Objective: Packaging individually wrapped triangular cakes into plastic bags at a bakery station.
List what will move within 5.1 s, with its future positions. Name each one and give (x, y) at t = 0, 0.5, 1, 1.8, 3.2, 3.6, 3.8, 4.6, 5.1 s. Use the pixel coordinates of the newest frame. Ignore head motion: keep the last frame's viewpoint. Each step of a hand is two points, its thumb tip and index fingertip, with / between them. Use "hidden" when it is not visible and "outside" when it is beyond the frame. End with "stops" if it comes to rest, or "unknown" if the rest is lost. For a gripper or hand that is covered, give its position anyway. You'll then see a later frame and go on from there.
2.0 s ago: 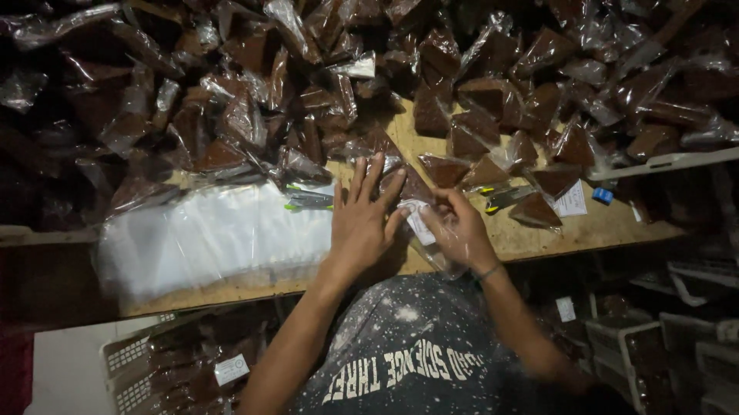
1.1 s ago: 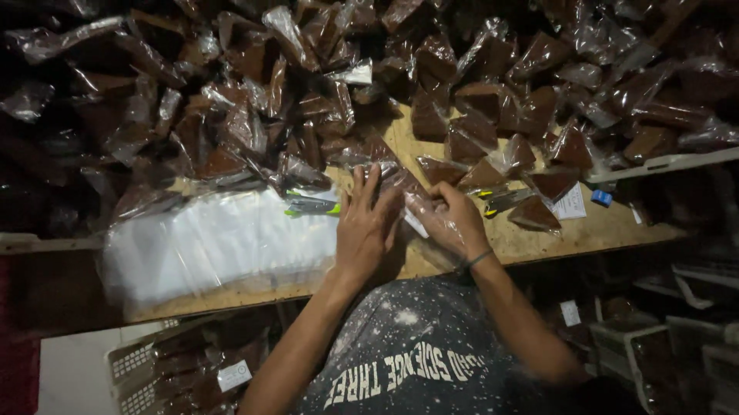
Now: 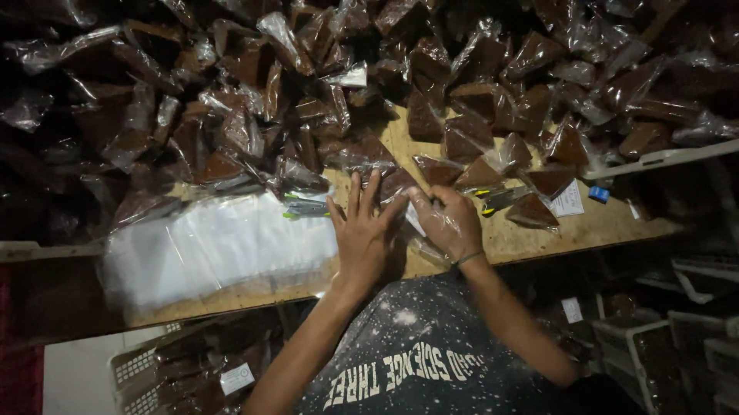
left hand: (394, 226)/(403, 201) (398, 234)/(414, 194) (449, 256)/(446, 247) (390, 192)/(363, 155) (387, 180)/(351, 165) (386, 187)/(351, 167) (387, 185)/(352, 166) (381, 186)/(352, 163) (409, 198)/(382, 160)
right hand: (413, 193)/(422, 205) (422, 234)/(436, 201) (416, 218)/(425, 196) (402, 225)/(418, 198) (464, 248)/(481, 266) (425, 229)/(436, 211) (423, 229)/(430, 219) (409, 245)/(415, 191) (454, 242)/(447, 230)

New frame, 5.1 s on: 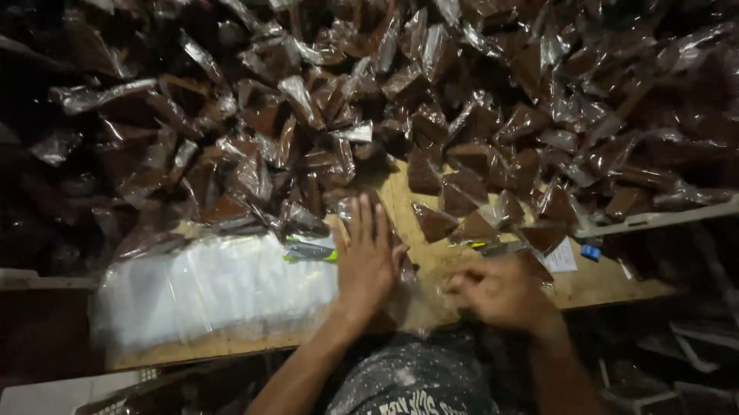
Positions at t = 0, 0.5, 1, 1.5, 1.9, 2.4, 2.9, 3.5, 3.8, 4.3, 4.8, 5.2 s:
clear plastic bag of cakes with white label: (400, 267) (400, 276) (388, 254) (384, 262) (383, 252) (387, 250) (403, 252) (392, 252) (392, 248) (401, 239) (386, 242) (389, 246)
wrapped triangular brown cake: (423, 174) (423, 174) (415, 173) (432, 199) (448, 262) (436, 273) (456, 296) hidden hidden hidden hidden hidden
left hand: (407, 244)/(382, 207) (416, 259)/(407, 210) (340, 226)/(333, 201) (368, 251)/(370, 226) (426, 294)/(409, 248) (414, 299)/(417, 264) (430, 280)/(432, 259) (453, 321)/(450, 294) (454, 334)/(454, 293) (443, 333)/(455, 315) (432, 316)/(435, 310) (398, 294)/(373, 255)
right hand: (450, 289)/(443, 277) (419, 126)/(431, 104) (401, 200)/(410, 176) (446, 204)/(447, 180) (455, 273)/(455, 243) (437, 292)/(442, 254) (444, 305)/(477, 271) (446, 312)/(449, 291) (436, 299)/(434, 279) (441, 292)/(444, 260) (430, 289)/(424, 262) (430, 286)/(421, 268)

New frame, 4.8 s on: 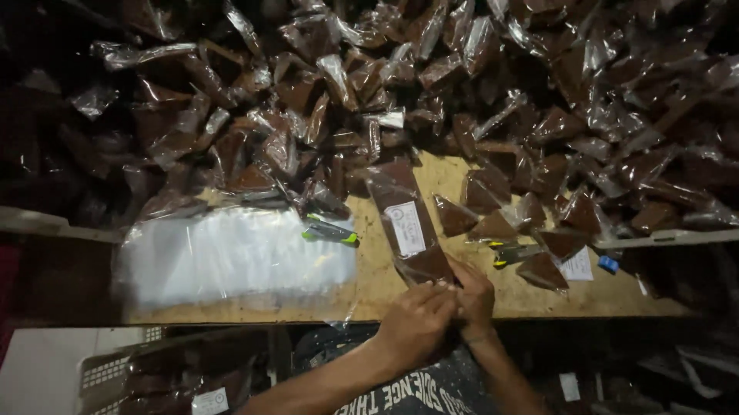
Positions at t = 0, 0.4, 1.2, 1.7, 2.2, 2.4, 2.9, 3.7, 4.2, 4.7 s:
clear plastic bag of cakes with white label: (408, 231) (413, 234) (459, 316) (468, 314) (479, 337) (472, 314) (469, 326) (480, 333) (450, 347) (454, 339)
left hand: (449, 308)/(453, 303) (418, 283)/(397, 241) (476, 309)/(487, 299) (453, 273)/(456, 284) (469, 306)/(470, 308) (450, 282)/(461, 285) (477, 362)/(490, 297) (469, 330)/(468, 324) (460, 364)/(442, 350) (459, 338)/(454, 335)
right hand: (446, 283)/(443, 255) (448, 279)/(441, 260) (500, 335)/(465, 302) (520, 305)/(535, 312) (594, 333)/(606, 305) (512, 326)/(540, 328) (507, 340)/(483, 304) (508, 361)/(514, 321) (490, 344)/(483, 359) (470, 343)/(486, 289)

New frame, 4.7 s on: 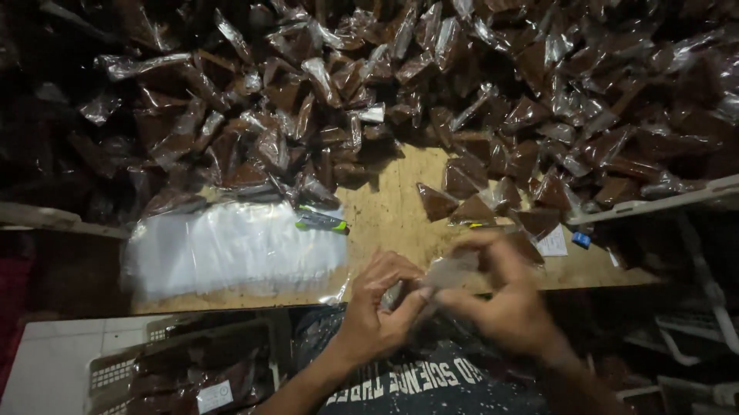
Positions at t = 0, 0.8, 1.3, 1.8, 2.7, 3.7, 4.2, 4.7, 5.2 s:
yellow and black stapler: (485, 228) (485, 228) (485, 228) (480, 236) (476, 244) (474, 267) (477, 273) (504, 273) (465, 277)
left hand: (428, 290)/(425, 289) (430, 273)/(430, 271) (430, 269)/(423, 251) (420, 281)/(419, 280) (417, 259)/(416, 265) (442, 268)/(439, 268) (443, 269)/(437, 268) (437, 271)/(431, 267) (448, 274)/(444, 273)
right hand: (439, 296)/(451, 249) (440, 273)/(433, 258) (438, 294)/(434, 268) (480, 226)/(473, 235) (456, 248)/(467, 249) (474, 239)/(469, 254) (499, 235)/(479, 254) (515, 214)/(520, 233) (476, 219)/(464, 255)

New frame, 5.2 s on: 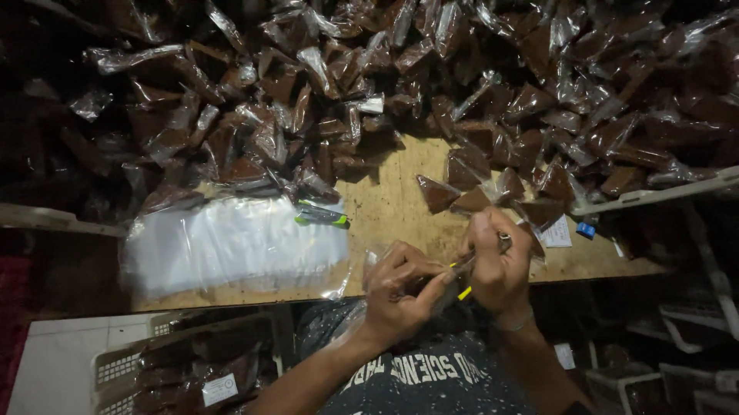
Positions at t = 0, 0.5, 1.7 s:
clear plastic bag of cakes with white label: (436, 290) (432, 275) (395, 230)
yellow and black stapler: (469, 274) (473, 223) (453, 230)
left hand: (451, 271)/(446, 270) (429, 254)/(431, 248) (415, 266)/(366, 213)
right hand: (479, 214)/(467, 252) (487, 172)/(477, 201) (418, 261)/(407, 238)

